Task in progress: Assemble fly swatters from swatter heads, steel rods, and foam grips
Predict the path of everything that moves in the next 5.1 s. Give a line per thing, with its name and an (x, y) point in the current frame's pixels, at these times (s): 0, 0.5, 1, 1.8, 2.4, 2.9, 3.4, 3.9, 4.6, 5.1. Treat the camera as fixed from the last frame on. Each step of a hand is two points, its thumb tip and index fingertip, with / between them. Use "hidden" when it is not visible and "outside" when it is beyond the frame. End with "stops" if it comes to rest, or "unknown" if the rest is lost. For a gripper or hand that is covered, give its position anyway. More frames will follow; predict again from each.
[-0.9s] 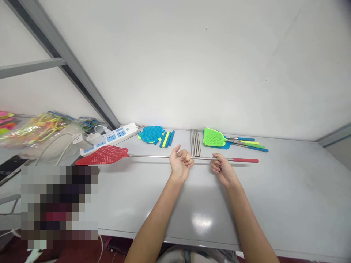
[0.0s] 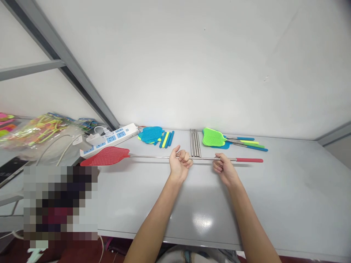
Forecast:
left hand: (180, 147)/(178, 160) (183, 147)/(179, 160) (184, 150)/(181, 162) (179, 147)/(175, 158) (176, 145)/(172, 157) (179, 145)/(177, 156) (197, 150)/(196, 158) (200, 152)/(198, 161) (200, 154)/(199, 164) (201, 155)/(193, 164)
right hand: (216, 154)/(222, 160) (212, 154)/(216, 167) (209, 155)/(213, 168) (210, 155)/(221, 166) (212, 155)/(223, 166) (216, 153)/(224, 165) (212, 153)/(218, 166) (212, 153)/(216, 167) (212, 154)/(217, 166) (215, 154)/(224, 164)

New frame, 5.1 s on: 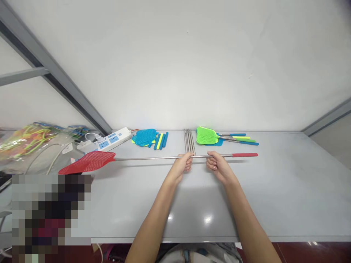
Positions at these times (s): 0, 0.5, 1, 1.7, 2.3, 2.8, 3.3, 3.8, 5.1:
red fly swatter with steel rod and red grip: (163, 159) (166, 158) (167, 159) (168, 158) (169, 158) (170, 157) (169, 157) (169, 156) (172, 156)
left hand: (195, 154)/(187, 163) (193, 154)/(185, 163) (193, 154)/(184, 162) (192, 154)/(182, 161) (190, 154)/(180, 161) (189, 154)/(179, 161) (186, 154)/(175, 161) (184, 153)/(173, 161) (184, 151)/(176, 161)
right hand: (208, 152)/(218, 161) (212, 153)/(222, 160) (214, 153)/(224, 160) (216, 153)/(225, 158) (216, 153)/(226, 158) (216, 153)/(227, 159) (217, 153)/(229, 159) (219, 153)/(230, 159) (223, 150)/(234, 160)

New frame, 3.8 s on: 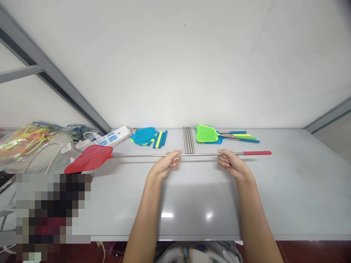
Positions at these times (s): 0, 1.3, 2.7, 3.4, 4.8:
left hand: (182, 152)/(172, 160) (182, 150)/(174, 160) (190, 151)/(185, 158) (190, 155)/(183, 160) (194, 151)/(189, 161)
right hand: (218, 151)/(229, 157) (222, 148)/(233, 158) (220, 145)/(228, 157) (225, 144)/(230, 155) (222, 146)/(225, 154)

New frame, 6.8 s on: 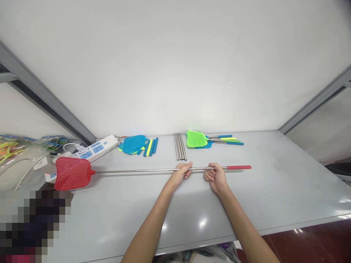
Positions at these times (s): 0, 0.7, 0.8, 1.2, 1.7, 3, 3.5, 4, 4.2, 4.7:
red fly swatter with steel rod and red grip: (156, 170) (152, 170) (153, 169) (152, 169) (148, 171) (158, 176) (162, 176) (180, 166) (186, 161) (196, 163)
left hand: (192, 162)/(187, 175) (189, 161)/(183, 174) (187, 160)/(180, 173) (186, 160)/(181, 175) (188, 163)/(186, 177) (193, 166)/(197, 181) (196, 167)/(198, 181) (186, 159)/(189, 160) (178, 158)/(183, 157) (184, 158)/(189, 164)
right hand: (210, 163)/(216, 174) (215, 162)/(223, 172) (220, 161)/(227, 172) (221, 160)/(227, 172) (224, 160)/(229, 170) (208, 161)/(208, 174) (200, 168)/(201, 179) (218, 160)/(219, 169) (224, 159)/(223, 168) (212, 162)/(209, 161)

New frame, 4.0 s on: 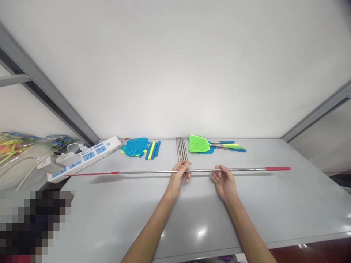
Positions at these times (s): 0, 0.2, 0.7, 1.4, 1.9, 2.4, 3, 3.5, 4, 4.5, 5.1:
red fly swatter with steel rod and red grip: (183, 171) (189, 166) (198, 168) (208, 170) (224, 180) (225, 179) (224, 180) (226, 181) (228, 183) (227, 181) (225, 181)
left hand: (189, 164)/(192, 165) (181, 163)/(186, 162) (187, 162)/(192, 168) (166, 162)/(174, 164) (182, 164)/(189, 170) (205, 176)/(210, 194) (205, 176)/(213, 193) (205, 177)/(209, 196) (206, 177)/(208, 198) (202, 173)/(206, 190) (175, 166)/(189, 174)
right hand: (221, 166)/(222, 175) (227, 166)/(226, 174) (215, 167)/(212, 167) (216, 167)/(211, 170) (212, 168)/(204, 174) unknown

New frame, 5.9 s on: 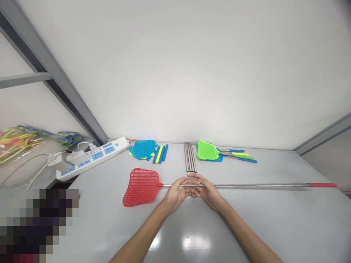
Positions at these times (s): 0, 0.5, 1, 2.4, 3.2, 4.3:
red fly swatter with steel rod and red grip: (229, 186) (229, 186) (231, 186) (229, 195) (230, 190) (224, 189)
left hand: (186, 177)/(200, 184) (187, 178)/(201, 185) (190, 178)/(200, 191) (194, 180)/(200, 202) (192, 181)/(195, 205) (194, 181)/(203, 198)
right hand: (198, 180)/(190, 176) (197, 178)/(187, 176) (197, 181)/(187, 177) (197, 181)/(184, 179) (200, 183)/(180, 192) (199, 181)/(189, 179)

